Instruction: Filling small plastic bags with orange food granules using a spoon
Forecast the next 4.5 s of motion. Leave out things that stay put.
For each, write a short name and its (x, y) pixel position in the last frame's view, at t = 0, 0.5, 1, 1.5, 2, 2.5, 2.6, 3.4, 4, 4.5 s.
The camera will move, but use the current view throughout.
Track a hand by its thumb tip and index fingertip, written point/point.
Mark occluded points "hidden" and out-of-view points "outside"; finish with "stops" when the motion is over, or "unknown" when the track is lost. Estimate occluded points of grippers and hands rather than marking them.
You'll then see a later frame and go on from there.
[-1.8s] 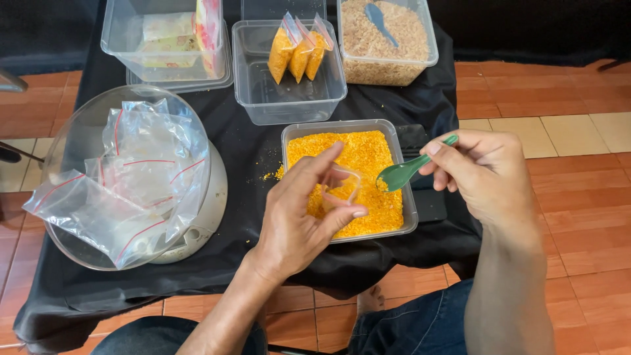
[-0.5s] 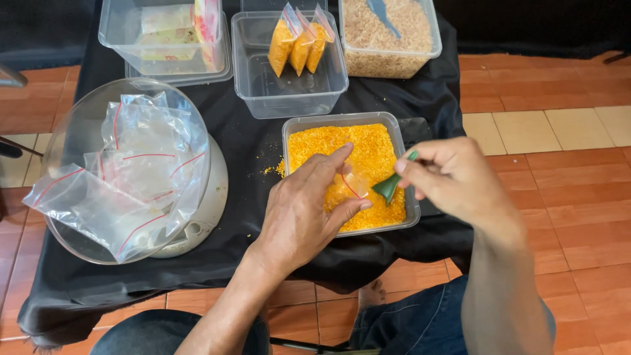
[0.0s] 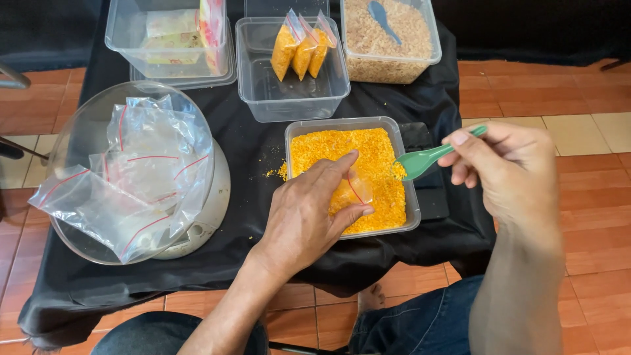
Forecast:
green plastic spoon: (437, 153) (385, 171) (393, 174) (420, 159) (422, 160) (423, 161) (431, 157) (394, 175) (438, 151) (422, 161)
right hand: (453, 131)/(444, 141) (406, 159)/(395, 160) (399, 162)/(392, 175) (437, 139)/(427, 142) (440, 143)/(430, 148) (438, 142)/(429, 145) (446, 136)/(436, 144) (404, 160)/(394, 166) (458, 130)/(448, 135) (439, 145)/(430, 157)

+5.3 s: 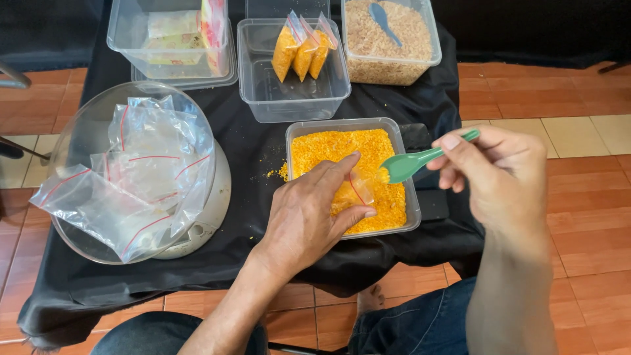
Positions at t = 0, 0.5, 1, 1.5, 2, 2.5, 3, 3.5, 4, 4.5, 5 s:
green plastic spoon: (426, 157) (420, 163) (427, 157) (386, 175) (390, 179) (413, 161) (410, 174) (432, 161) (414, 165) (409, 173) (396, 174)
right hand: (444, 136)/(435, 143) (435, 151)/(426, 152) (446, 137)/(435, 143) (399, 170)/(392, 170) (394, 167)/(391, 183) (430, 143)/(419, 146) (424, 164)/(413, 161) (450, 140)/(440, 146) (432, 154)/(420, 156) (417, 157)/(410, 167) (413, 158)/(402, 161)

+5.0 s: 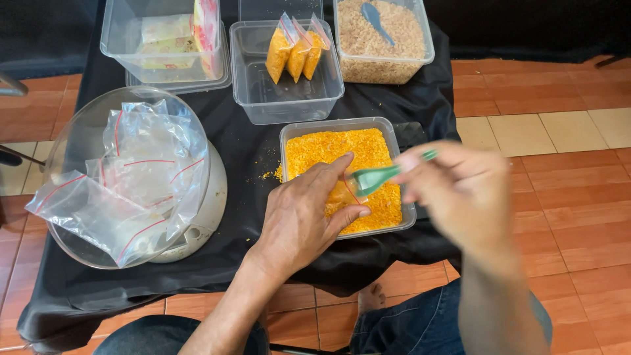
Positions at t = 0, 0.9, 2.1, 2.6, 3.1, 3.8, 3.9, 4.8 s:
green plastic spoon: (388, 173) (408, 166) (385, 172) (380, 180) (433, 150) (431, 151) (434, 150) (424, 155)
right hand: (405, 157)/(394, 160) (419, 152)/(412, 158) (399, 166)/(390, 167) (382, 168)/(379, 183) (452, 129)/(442, 136) (452, 138)/(443, 140) (453, 132)/(444, 133) (444, 130)/(434, 138)

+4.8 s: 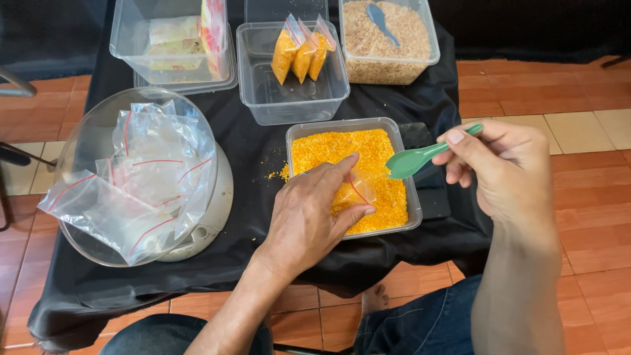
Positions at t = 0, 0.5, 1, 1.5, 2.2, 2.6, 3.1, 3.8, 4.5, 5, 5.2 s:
green plastic spoon: (429, 154) (409, 164) (404, 167) (399, 168) (396, 181) (445, 142) (376, 180) (411, 170) (426, 157) (412, 165) (426, 155)
right hand: (450, 129)/(439, 137) (427, 152)/(419, 154) (416, 155)/(407, 156) (418, 153)/(408, 152) (404, 170)/(402, 178) (463, 121)/(452, 127) (389, 172)/(385, 177) (421, 154)/(413, 162) (442, 144)/(433, 154) (424, 148)/(414, 158) (445, 134)/(434, 141)

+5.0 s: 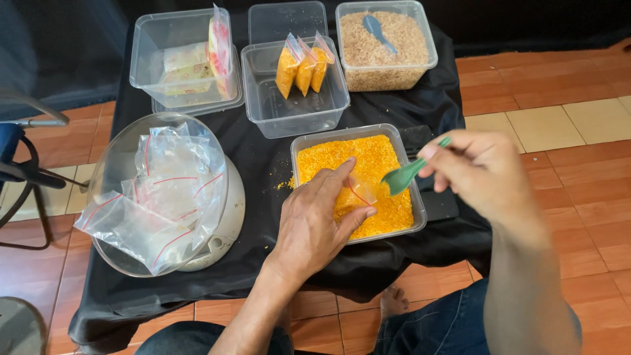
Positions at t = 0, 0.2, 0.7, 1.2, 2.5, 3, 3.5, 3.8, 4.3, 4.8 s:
green plastic spoon: (414, 168) (426, 157) (414, 160) (403, 181) (395, 185) (430, 152) (373, 180) (367, 188) stops
left hand: (372, 208)/(353, 161) (372, 208)/(353, 160) (372, 209)/(354, 162) (369, 207)/(352, 160) (370, 207)/(351, 156) (372, 209)/(350, 158) (376, 209)/(354, 157) (371, 204)/(348, 151) (371, 206)/(343, 147) (345, 215)/(344, 149)
right hand: (424, 151)/(416, 160) (443, 136)/(433, 143) (433, 152)/(422, 151) (411, 165)/(405, 179) (397, 178)/(397, 194) (449, 132)/(436, 141) (381, 170)/(374, 175) (375, 184)/(372, 185) (379, 194)/(375, 196) (377, 182)/(371, 188)

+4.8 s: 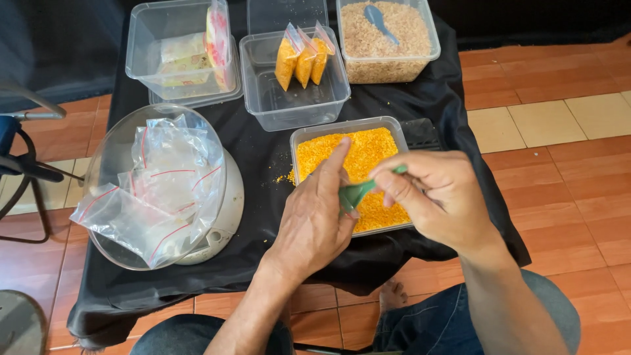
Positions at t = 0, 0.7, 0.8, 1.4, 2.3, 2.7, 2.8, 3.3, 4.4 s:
green plastic spoon: (367, 187) (409, 150) (393, 150) (359, 141) (405, 146) (382, 168) (398, 159) (426, 147) (427, 147)
small clear zip bag with red seal: (347, 192) (340, 191) (338, 189) (339, 183) (347, 184) (360, 189) stops
left hand: (343, 211)/(343, 143) (350, 202)/(323, 134) (349, 201)/(319, 134) (354, 197)/(340, 149) (363, 197)/(341, 144) (373, 202)/(359, 159) (371, 201)/(355, 158) stops
right hand: (376, 176)/(370, 183) (416, 144)/(409, 143) (397, 147)/(390, 154) (376, 150)/(362, 142) (417, 141)/(406, 145) (393, 161)/(385, 169) (411, 150)/(396, 158) (442, 129)/(434, 135) (441, 130)/(429, 133)

